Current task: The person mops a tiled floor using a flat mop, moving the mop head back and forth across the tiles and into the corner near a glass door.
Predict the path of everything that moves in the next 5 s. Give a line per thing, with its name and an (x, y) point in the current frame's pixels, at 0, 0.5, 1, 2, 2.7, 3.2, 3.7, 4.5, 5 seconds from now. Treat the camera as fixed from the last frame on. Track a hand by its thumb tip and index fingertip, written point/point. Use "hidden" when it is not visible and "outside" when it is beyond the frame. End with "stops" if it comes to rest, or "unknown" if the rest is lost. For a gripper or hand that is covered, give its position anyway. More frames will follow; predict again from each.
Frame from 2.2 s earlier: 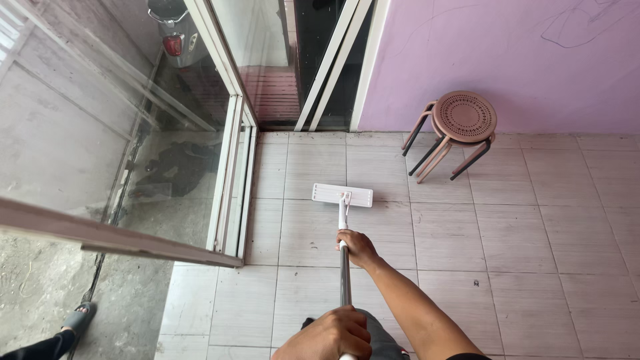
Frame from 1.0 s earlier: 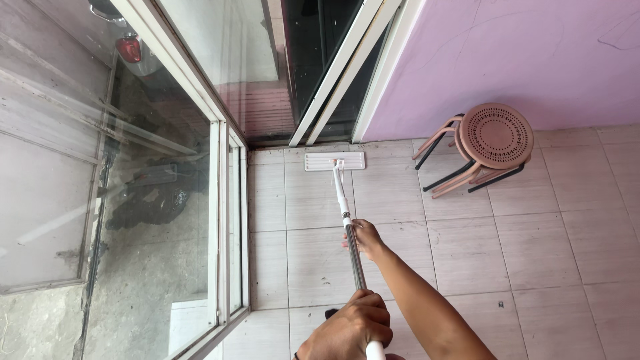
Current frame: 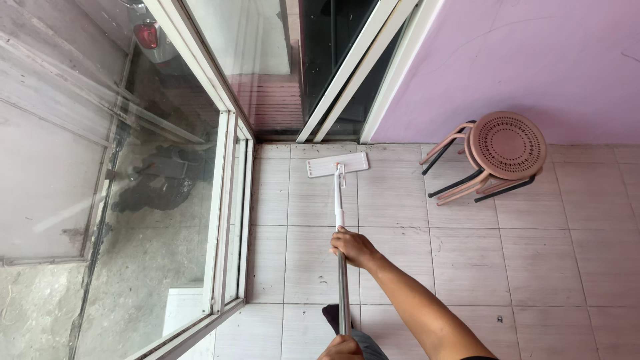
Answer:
white flat mop with metal handle: (340, 217) (348, 220) (337, 248) (321, 249) (321, 225) (307, 227) (301, 239) (283, 231) (301, 271)
right hand: (330, 249)/(336, 249) (332, 240)/(340, 241) (322, 277)/(334, 277) (307, 283)/(319, 281) (313, 252)/(323, 250) (295, 262)/(307, 260) (293, 271)/(303, 267) (277, 263)/(288, 261) (290, 297)/(301, 296)

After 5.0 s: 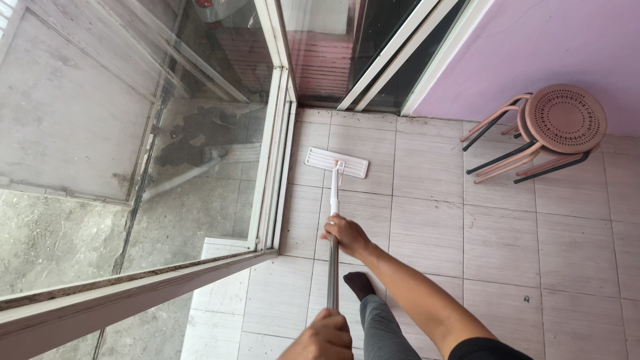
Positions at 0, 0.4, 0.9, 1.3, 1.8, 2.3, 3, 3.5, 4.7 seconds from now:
white flat mop with metal handle: (334, 207) (338, 188) (313, 220) (316, 228) (311, 228) (312, 266) (312, 292) (314, 275) (328, 275)
left hand: (352, 359)/outside (377, 342)/(345, 343) (335, 348)/(325, 351) outside outside outside outside outside outside
right hand: (318, 236)/(329, 237) (323, 216)/(334, 215) (301, 253)/(311, 250) (309, 252)/(316, 250) (300, 261)/(311, 258) (302, 287)/(313, 287) (300, 319)/(313, 317) (299, 297)/(310, 293) (307, 293)/(322, 294)

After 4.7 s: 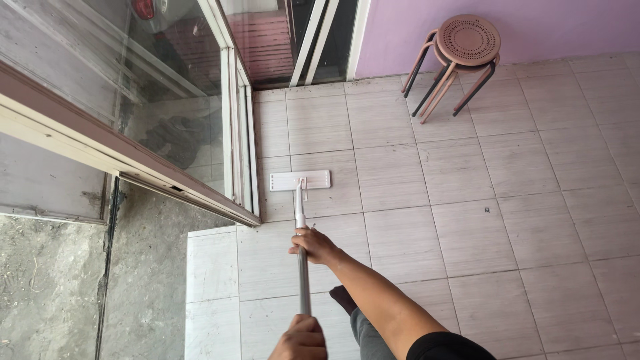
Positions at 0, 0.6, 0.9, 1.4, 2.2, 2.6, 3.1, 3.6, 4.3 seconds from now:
white flat mop with metal handle: (300, 220) (305, 220) (307, 261) (312, 221) (310, 271) (312, 231) (307, 262) (310, 285) (319, 237)
left hand: outside (326, 339)/(314, 342) outside outside outside outside outside outside outside
right hand: (288, 251)/(302, 251) (292, 257)/(304, 252) (290, 301)/(304, 295) (302, 254)/(314, 249) (302, 305)/(312, 302) (305, 261)/(315, 256) (301, 302)/(312, 295) (303, 317)/(315, 313) (311, 270)/(322, 266)

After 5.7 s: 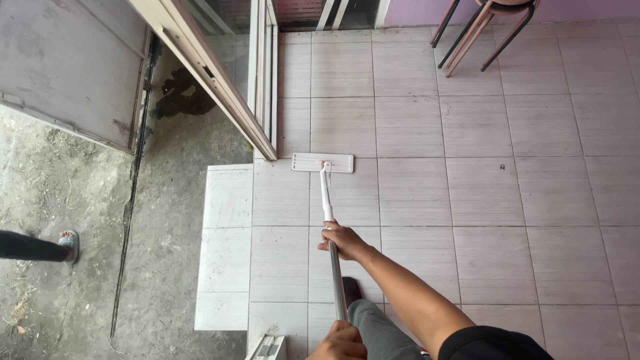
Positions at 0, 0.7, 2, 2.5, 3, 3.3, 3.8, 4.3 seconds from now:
white flat mop with metal handle: (328, 212) (325, 246) (319, 307) (320, 246) (319, 307) (320, 358) (325, 323) (323, 272)
right hand: (317, 248)/(329, 243) (312, 275)/(325, 273) (308, 334)/(320, 331) (309, 267)/(320, 265) (304, 338)/(321, 334) outside (312, 342)/(325, 340) (307, 289)/(321, 286)

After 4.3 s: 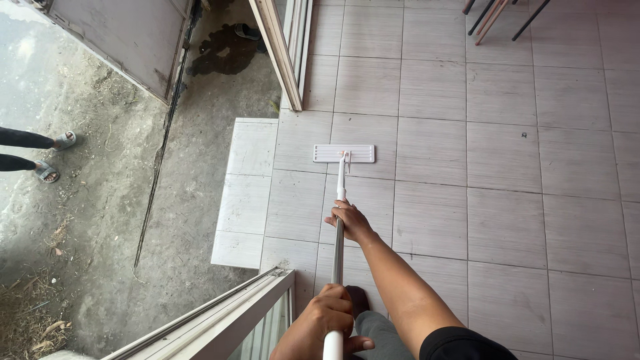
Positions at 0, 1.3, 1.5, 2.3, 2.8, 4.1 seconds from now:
white flat mop with metal handle: (341, 193) (338, 214) (339, 198) (332, 259) (331, 266) (341, 296)
left hand: (374, 347)/(344, 343) outside (393, 345)/(364, 337) outside outside outside
right hand: (325, 221)/(338, 221) (326, 241)/(340, 241) (328, 225)/(339, 223) (323, 285)/(333, 283) (324, 285)/(332, 286) (329, 311)/(340, 309)

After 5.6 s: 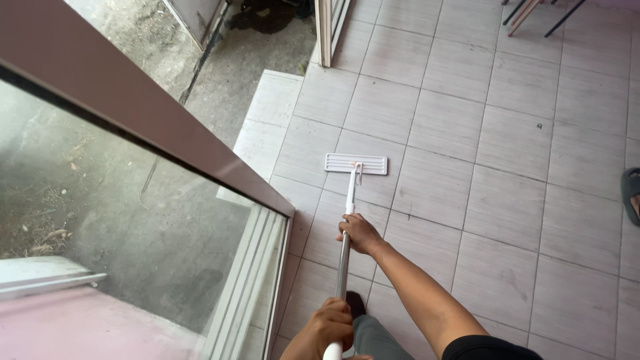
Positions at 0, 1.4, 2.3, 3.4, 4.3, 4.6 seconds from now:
white flat mop with metal handle: (350, 207) (344, 237) (326, 291) (303, 339) (313, 309) (307, 329)
left hand: (369, 356)/(337, 352) outside outside outside outside outside
right hand: (336, 239)/(344, 234) (332, 259)/(339, 257) (317, 306)/(323, 307) (290, 359)/outside (303, 320)/(312, 323) (299, 336)/(309, 341)

